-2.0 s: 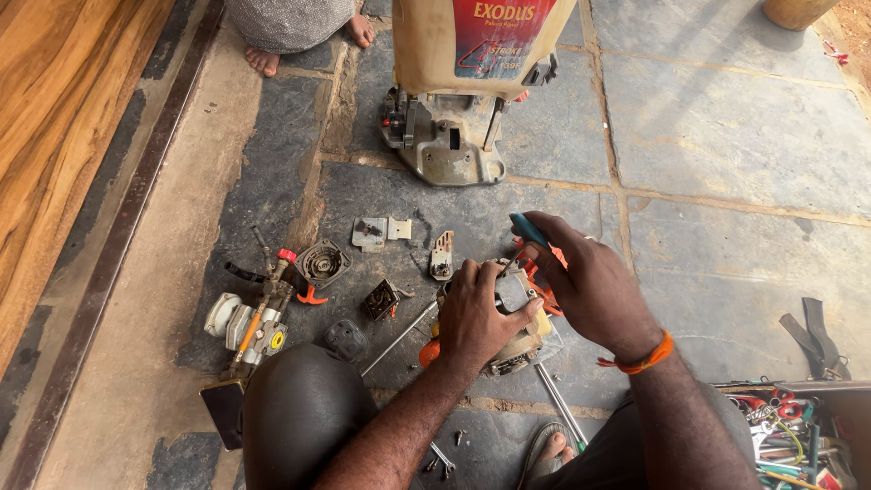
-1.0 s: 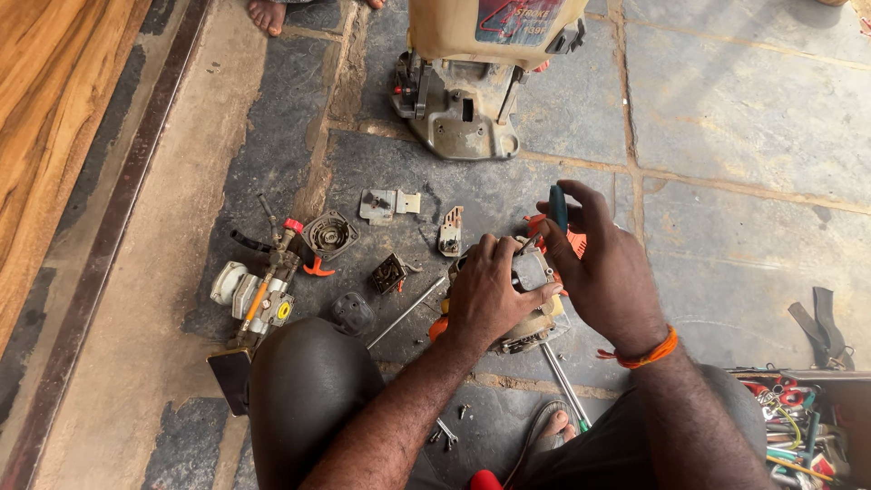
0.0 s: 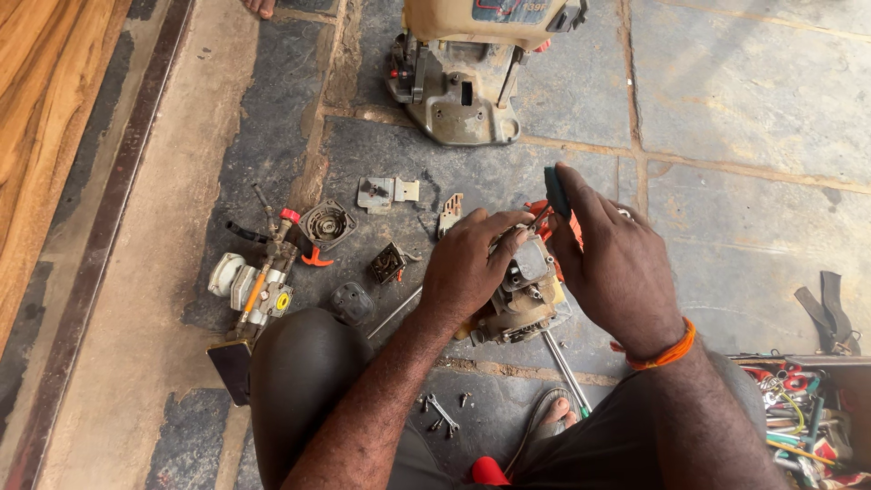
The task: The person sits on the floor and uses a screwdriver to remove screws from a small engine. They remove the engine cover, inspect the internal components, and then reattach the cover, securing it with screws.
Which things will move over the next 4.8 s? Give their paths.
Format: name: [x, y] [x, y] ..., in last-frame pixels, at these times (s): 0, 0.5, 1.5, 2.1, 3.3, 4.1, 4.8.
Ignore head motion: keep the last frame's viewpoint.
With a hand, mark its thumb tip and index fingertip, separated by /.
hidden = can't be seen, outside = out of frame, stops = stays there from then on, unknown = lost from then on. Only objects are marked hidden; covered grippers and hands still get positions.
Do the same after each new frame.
right hand: [551, 226]/[564, 166] [564, 206]/[544, 200] [560, 211]/[550, 189] [554, 208]/[547, 185] [545, 213]/[564, 177] [555, 217]/[541, 188] [567, 194]/[551, 209]

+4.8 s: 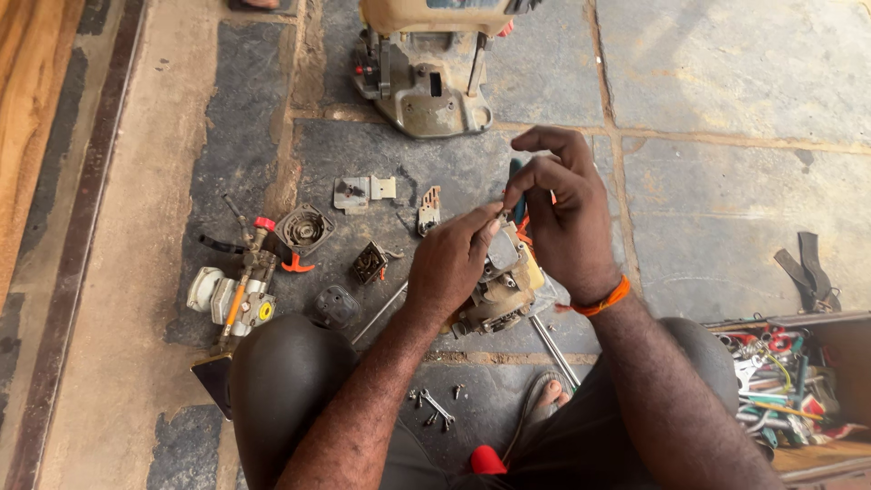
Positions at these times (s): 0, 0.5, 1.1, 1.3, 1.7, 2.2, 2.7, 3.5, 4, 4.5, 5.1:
blue T-handle screwdriver: [514, 199] [489, 197] [502, 191] [507, 193] [515, 189] [504, 194] [502, 199] [505, 192] [522, 190] [528, 191] [513, 187]
left hand: [498, 220]/[499, 203] [496, 221]/[494, 212] [499, 225]/[494, 214] [500, 222]/[499, 211] [499, 224]/[496, 214] [499, 226]/[495, 217] [500, 223]/[495, 212] [494, 225]/[489, 212] [506, 227]/[490, 214] [501, 224]/[488, 214] [487, 229]/[485, 222]
right hand: [526, 179]/[511, 195] [524, 198]/[503, 162] [523, 200]/[505, 181] [526, 193]/[517, 188] [531, 186]/[514, 176] [520, 176]/[538, 140] [524, 198]/[513, 179] [518, 192]/[520, 154] [504, 214]/[503, 197] [498, 213]/[502, 200] [499, 208]/[491, 184]

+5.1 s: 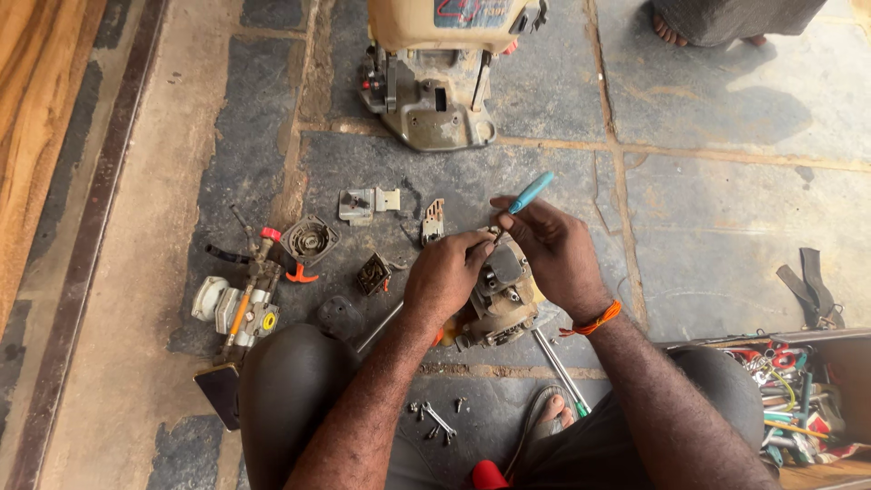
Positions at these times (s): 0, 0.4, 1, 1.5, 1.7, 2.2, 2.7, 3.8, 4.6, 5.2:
blue T-handle screwdriver: [520, 206] [546, 182] [632, 175] [579, 311] [567, 342] [553, 349] stops
small gray metal valve cover: [505, 265] [505, 265] [505, 265] [503, 259] [505, 263] [491, 234] [452, 214] [449, 224] stops
left hand: [492, 243]/[490, 237] [497, 239]/[493, 235] [501, 237]/[497, 245] [512, 266]/[480, 249] [521, 292]/[488, 242] [502, 247]/[474, 237] [438, 199]/[451, 219] [440, 207]/[435, 249] stops
right hand: [504, 223]/[496, 200] [524, 207]/[524, 211] [599, 185]/[597, 194] [558, 349]/[563, 351] [566, 346]/[575, 341] [548, 328]/[562, 340] [565, 240]/[563, 214] [514, 279]/[498, 246] [513, 281]/[498, 245] [511, 258]/[501, 247]

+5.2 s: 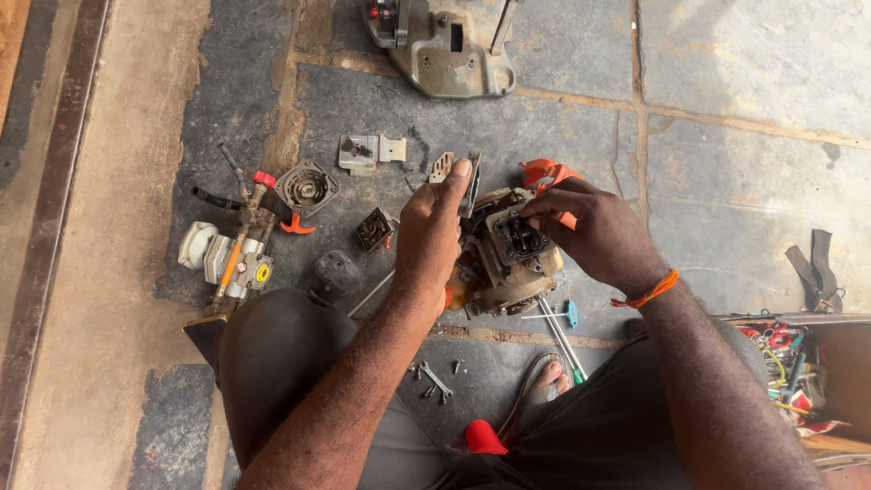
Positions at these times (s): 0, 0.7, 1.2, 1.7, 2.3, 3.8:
small gray metal valve cover: [471, 185] [471, 183] [466, 183] [409, 179] [407, 316] [398, 306]
left hand: [461, 164]/[458, 212] [462, 166]/[463, 212] [456, 166]/[455, 212] [378, 158]/[407, 187] [419, 297]/[398, 314] [371, 292]/[368, 287]
right hand: [537, 225]/[526, 213] [522, 232]/[514, 216] [518, 232]/[517, 220] [536, 228]/[537, 199] [597, 252]/[599, 218] [591, 265]/[596, 235]

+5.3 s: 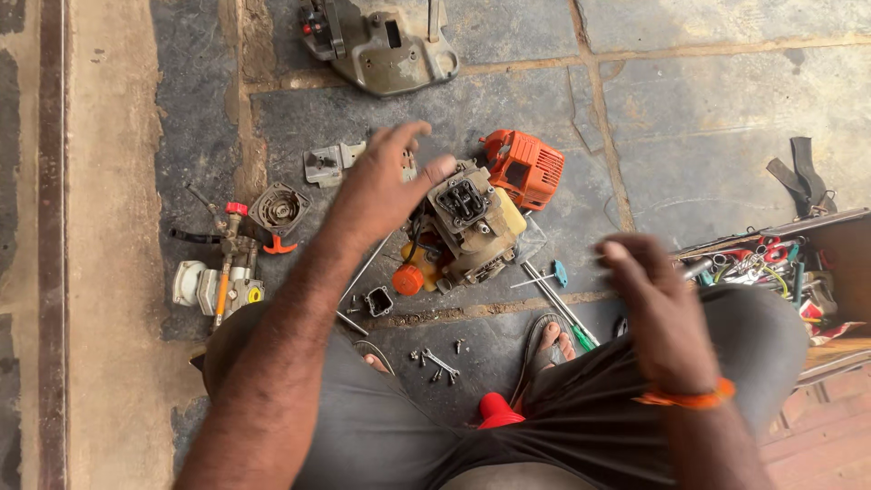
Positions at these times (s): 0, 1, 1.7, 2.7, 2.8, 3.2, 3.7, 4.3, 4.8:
left hand: [449, 165]/[422, 127] [471, 243]/[444, 166] [472, 245]/[442, 169] [441, 244]/[417, 173] [438, 245]/[416, 174] [438, 244]/[415, 175] [437, 243]/[415, 174] [459, 184]/[444, 166] [458, 192]/[450, 187]
right hand: [618, 259]/[606, 253] [486, 281]/[500, 274] [479, 285]/[497, 273] [493, 275]/[489, 275] [493, 274]/[489, 276] [488, 275]/[492, 272] [482, 280]/[500, 270] [501, 268]/[487, 278] [501, 267]/[485, 276]

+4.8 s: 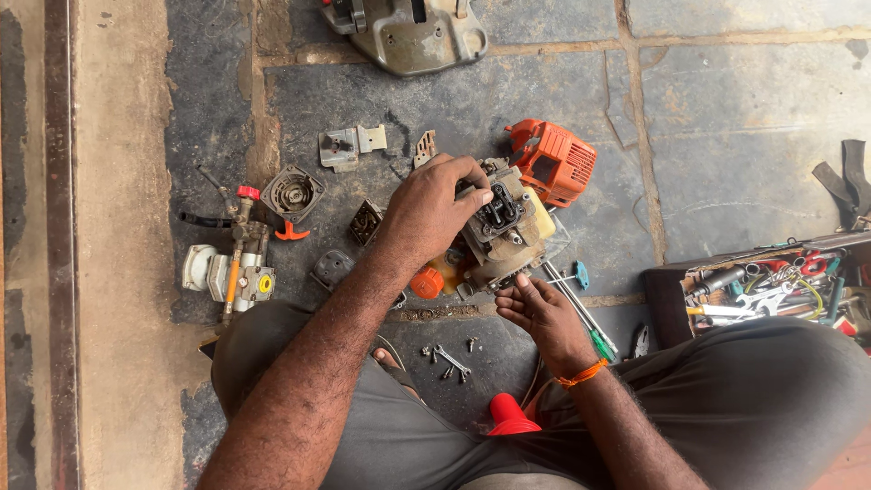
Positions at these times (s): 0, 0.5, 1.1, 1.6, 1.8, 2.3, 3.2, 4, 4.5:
small engine block: [498, 230] [496, 231] [496, 230] [495, 230] [496, 231] [498, 232] [509, 231] [481, 233] [481, 233]
left hand: [488, 197]/[479, 190] [489, 197]/[480, 190] [490, 198]/[481, 189] [489, 197]/[482, 191] [489, 197]/[481, 189] [490, 198]/[481, 192] [511, 252]/[510, 229] [451, 198]/[424, 150] [466, 199]/[436, 155]
right hand: [526, 276]/[507, 281] [513, 283]/[516, 278] [524, 277]/[496, 290] [519, 277]/[499, 286] [509, 282]/[499, 286] [586, 290]/[595, 262] [662, 290]/[694, 253] [509, 243]/[531, 244] [509, 244]/[531, 239]

